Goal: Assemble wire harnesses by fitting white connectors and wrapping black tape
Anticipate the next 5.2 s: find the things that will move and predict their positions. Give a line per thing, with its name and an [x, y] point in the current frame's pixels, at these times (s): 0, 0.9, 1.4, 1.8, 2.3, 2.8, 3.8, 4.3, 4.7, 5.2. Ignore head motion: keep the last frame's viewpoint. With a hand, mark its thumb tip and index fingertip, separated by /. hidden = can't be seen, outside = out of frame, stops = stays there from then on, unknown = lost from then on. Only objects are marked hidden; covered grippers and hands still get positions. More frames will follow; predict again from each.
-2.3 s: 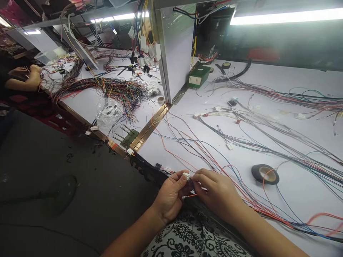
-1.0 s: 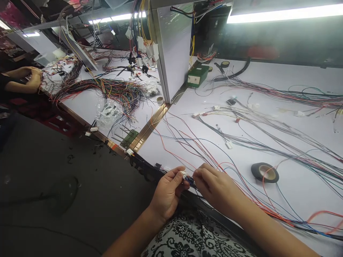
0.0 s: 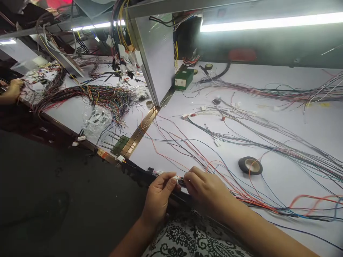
red, blue and black wire harness with white connector: [236, 191] [236, 194] [235, 195] [236, 196] [223, 186] [222, 189] [217, 188] [209, 183] [207, 182] [231, 187]
left hand: [173, 180]/[173, 175] [177, 184]/[179, 180] [177, 183]/[178, 180] unknown
right hand: [189, 181]/[187, 185] [187, 183]/[186, 185] [186, 180]/[185, 184] [186, 180]/[183, 182] [219, 190]/[210, 180] [197, 171]/[190, 156] [192, 177]/[183, 163] [246, 150]/[237, 145] [303, 131]/[297, 132] [311, 132]/[295, 131]

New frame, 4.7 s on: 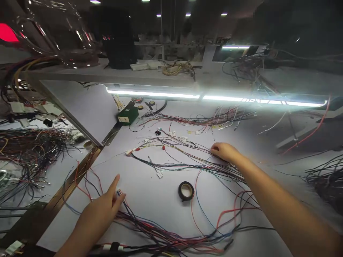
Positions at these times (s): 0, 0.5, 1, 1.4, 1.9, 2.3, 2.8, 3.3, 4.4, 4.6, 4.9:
red, blue and black wire harness with white connector: [155, 232] [166, 238] stops
thin white looped wire: hidden hidden hidden hidden hidden hidden hidden hidden [231, 130] [217, 146] [229, 147]
pale grey wires with black sleeves: hidden hidden hidden hidden hidden hidden [225, 143] [207, 145] [229, 128] [216, 146] [229, 147]
left hand: [122, 192]/[116, 178] [197, 189]/[205, 175] [192, 184]/[193, 184] [190, 185]/[188, 187] [189, 186]/[189, 187] [188, 188]/[189, 187] [188, 189]/[189, 187] [187, 188]/[188, 187] [186, 188]/[189, 187] [187, 188]/[189, 187] [197, 185]/[198, 180]
right hand: [214, 151]/[213, 151] [213, 154]/[207, 153] [224, 157]/[222, 154] [228, 157]/[226, 158] [225, 158]/[221, 155] [223, 159]/[218, 153] [229, 138]/[225, 140] [204, 145]/[203, 145] [219, 124]/[219, 118] [216, 147]/[217, 145] [226, 149]/[223, 152]

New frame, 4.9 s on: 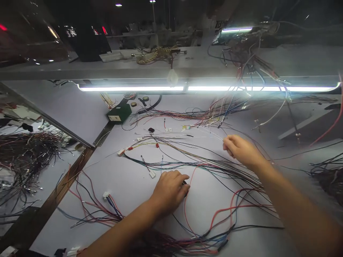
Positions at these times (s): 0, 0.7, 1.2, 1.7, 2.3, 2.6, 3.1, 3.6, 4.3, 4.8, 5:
thin white looped wire: [224, 143] [167, 181] [145, 205] [161, 181] outside outside [133, 255] [138, 227] [140, 221] [138, 235] outside
pale grey wires with black sleeves: [224, 143] [181, 192] [171, 195] [180, 175] [190, 197] [187, 212] [189, 207] [180, 197] [172, 193] [177, 169] [178, 160]
left hand: [188, 185]/[190, 180] [147, 132]/[149, 134] [139, 161]/[143, 171] [105, 201]/[124, 193] outside [72, 245]/[101, 229] [73, 245]/[93, 235] [112, 220]/[128, 202] [148, 216]/[153, 213] [151, 229]/[156, 209] [143, 215]/[150, 213]
right hand: [221, 145]/[218, 148] [213, 226]/[202, 219] [161, 172]/[154, 167] [170, 157]/[174, 159] [128, 228]/[131, 217] outside [126, 219]/[135, 222] [144, 175]/[148, 179] [129, 201]/[136, 173] [156, 151]/[157, 157] [170, 140]/[170, 144]

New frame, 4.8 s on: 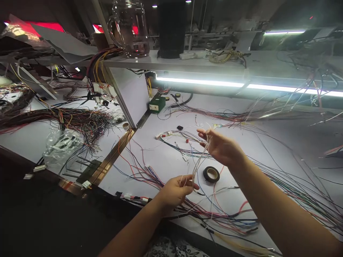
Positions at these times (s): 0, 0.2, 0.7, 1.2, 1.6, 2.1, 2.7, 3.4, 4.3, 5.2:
thin white looped wire: [188, 189] [181, 211] [186, 218] [190, 217] [189, 232] [179, 244] [161, 237] [184, 219] [177, 230] [194, 233]
pale grey wires with black sleeves: [201, 161] [203, 153] [218, 154] [199, 169] [209, 155] [182, 174] [199, 189] stops
left hand: [197, 188]/[196, 179] [190, 177]/[191, 180] [181, 168]/[182, 168] [192, 179]/[195, 186] [186, 193]/[194, 191] [160, 225]/[171, 227] [141, 216]/[157, 209] [117, 203]/[123, 198] [115, 218]/[123, 199] [138, 226]/[143, 215]
right hand: [208, 131]/[207, 136] [218, 126]/[216, 129] [236, 130]/[232, 130] [196, 148]/[191, 155] [212, 105]/[209, 104] [129, 128]/[132, 131] [125, 150]/[127, 141] [194, 215]/[189, 212] [126, 213]/[131, 223] [148, 225]/[147, 231]

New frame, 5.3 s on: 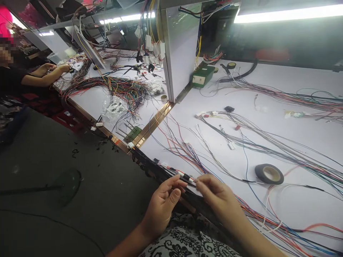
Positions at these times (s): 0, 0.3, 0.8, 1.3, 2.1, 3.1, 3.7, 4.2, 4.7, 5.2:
red, blue and black wire harness with white connector: [241, 204] [228, 194] [228, 194] [230, 193] [236, 202] [238, 205] [238, 205] [238, 206] stops
thin white looped wire: [257, 225] [259, 213] [258, 203] [261, 204] [260, 207] [259, 207] [259, 207] [261, 209] [263, 211] [264, 212]
left hand: [177, 190]/[180, 179] [178, 164]/[180, 160] [180, 149]/[181, 146] [174, 152]/[175, 151] [181, 162]/[181, 160] [182, 167]/[182, 161] [182, 164]/[182, 160] [181, 164]/[181, 160] [182, 166]/[182, 161] [184, 166]/[183, 163]
right hand: [197, 183]/[195, 187] [195, 159]/[194, 162] [195, 163]/[195, 169] [193, 163]/[191, 164] [193, 167]/[193, 169] [190, 169]/[190, 171] [192, 167]/[190, 167] [193, 171]/[187, 169] [194, 171]/[191, 173] [195, 173]/[191, 173]

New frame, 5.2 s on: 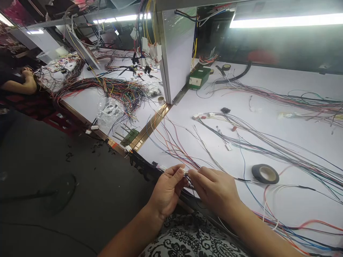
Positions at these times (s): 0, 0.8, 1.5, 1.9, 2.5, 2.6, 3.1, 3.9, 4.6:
black tape roll: [265, 174] [265, 174] [265, 174] [265, 174] [265, 174] [265, 174] [265, 174] [264, 170] [240, 161]
red, blue and black wire harness with white connector: [239, 208] [242, 206] [242, 206] [239, 208] [250, 204] [250, 203] [243, 192] [242, 191] [240, 190]
thin white looped wire: [263, 214] [263, 217] [262, 217] [246, 207] [258, 206] [257, 205] [255, 201] [263, 208] [273, 216]
left hand: [183, 170]/[182, 166] [182, 171]/[181, 165] [180, 170]/[180, 164] [181, 161]/[187, 154] [190, 151]/[195, 144] [192, 146]/[192, 136] [195, 147]/[192, 147] unknown
right hand: [194, 177]/[191, 177] [192, 177]/[191, 179] [187, 173]/[186, 175] [189, 160]/[186, 173] [199, 156]/[197, 167] [201, 155]/[201, 166] [199, 155]/[196, 165] [277, 185]/[263, 172] [254, 169]/[252, 156]

